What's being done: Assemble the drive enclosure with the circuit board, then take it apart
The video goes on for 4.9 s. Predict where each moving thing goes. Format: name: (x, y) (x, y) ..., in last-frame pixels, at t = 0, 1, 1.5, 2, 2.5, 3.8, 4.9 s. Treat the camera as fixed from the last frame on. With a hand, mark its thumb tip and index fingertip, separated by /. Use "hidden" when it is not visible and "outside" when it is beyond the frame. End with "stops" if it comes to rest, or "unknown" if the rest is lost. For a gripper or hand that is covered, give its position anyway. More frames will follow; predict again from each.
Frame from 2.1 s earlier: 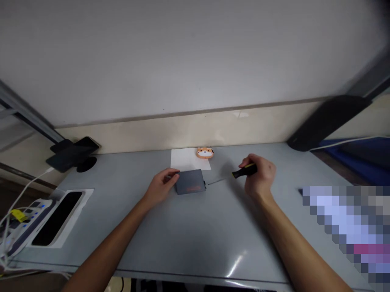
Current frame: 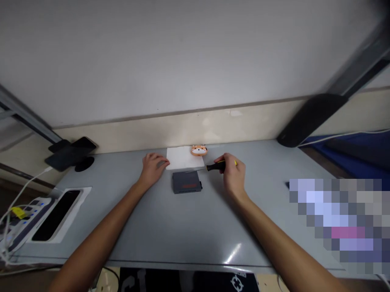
black and yellow screwdriver: (216, 166) (212, 171) (208, 174) (204, 168) (192, 174) (202, 168) (226, 176)
gray enclosure cover with red logo: (186, 182) (187, 183) (173, 195) (173, 201) (173, 201) (173, 201) (191, 185)
left hand: (169, 163)/(169, 162) (182, 186)/(182, 170) (172, 178)/(177, 181) (163, 171)/(167, 169) (172, 178)/(174, 172) (169, 165)/(172, 163) (180, 197)/(189, 182)
right hand: (226, 155)/(216, 162) (224, 158)/(214, 168) (215, 162)/(209, 172) (211, 160)/(205, 167) (198, 169)/(194, 174) (211, 160)/(203, 166) (231, 161)/(230, 174)

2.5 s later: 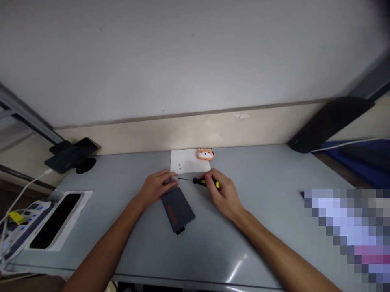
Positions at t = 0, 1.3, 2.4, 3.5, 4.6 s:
black and yellow screwdriver: (199, 181) (210, 175) (238, 185) (236, 182) (211, 191)
gray enclosure cover with red logo: (178, 208) (178, 208) (198, 193) stops
dark gray enclosure base: hidden hidden (198, 203) (198, 204) (182, 196)
left hand: (177, 184)/(179, 177) (175, 170)/(177, 167) (186, 205)/(197, 190) (188, 205)/(196, 190) (191, 210)/(194, 181)
right hand: (206, 176)/(201, 181) (220, 167)/(211, 172) (243, 169)/(242, 184) (244, 165)/(238, 176) (218, 177)/(210, 190)

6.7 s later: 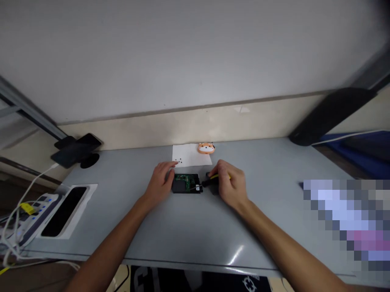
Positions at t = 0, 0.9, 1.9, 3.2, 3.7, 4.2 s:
black and yellow screwdriver: (211, 182) (211, 179) (231, 163) (225, 161) (231, 159) (223, 163)
dark gray enclosure base: (185, 184) (186, 185) (184, 184) (185, 179) stops
green circuit board: (190, 182) (191, 183) (189, 183) (190, 178) (201, 205) (198, 202)
left hand: (173, 171)/(179, 164) (189, 191)/(189, 191) (198, 161)/(197, 159) (194, 188)/(195, 170) (208, 222)/(212, 195) (175, 174)/(179, 170)
right hand: (220, 166)/(212, 179) (229, 160)/(217, 173) (253, 149)/(236, 157) (252, 151)/(237, 156) (256, 148)/(244, 155) (243, 145)/(233, 155)

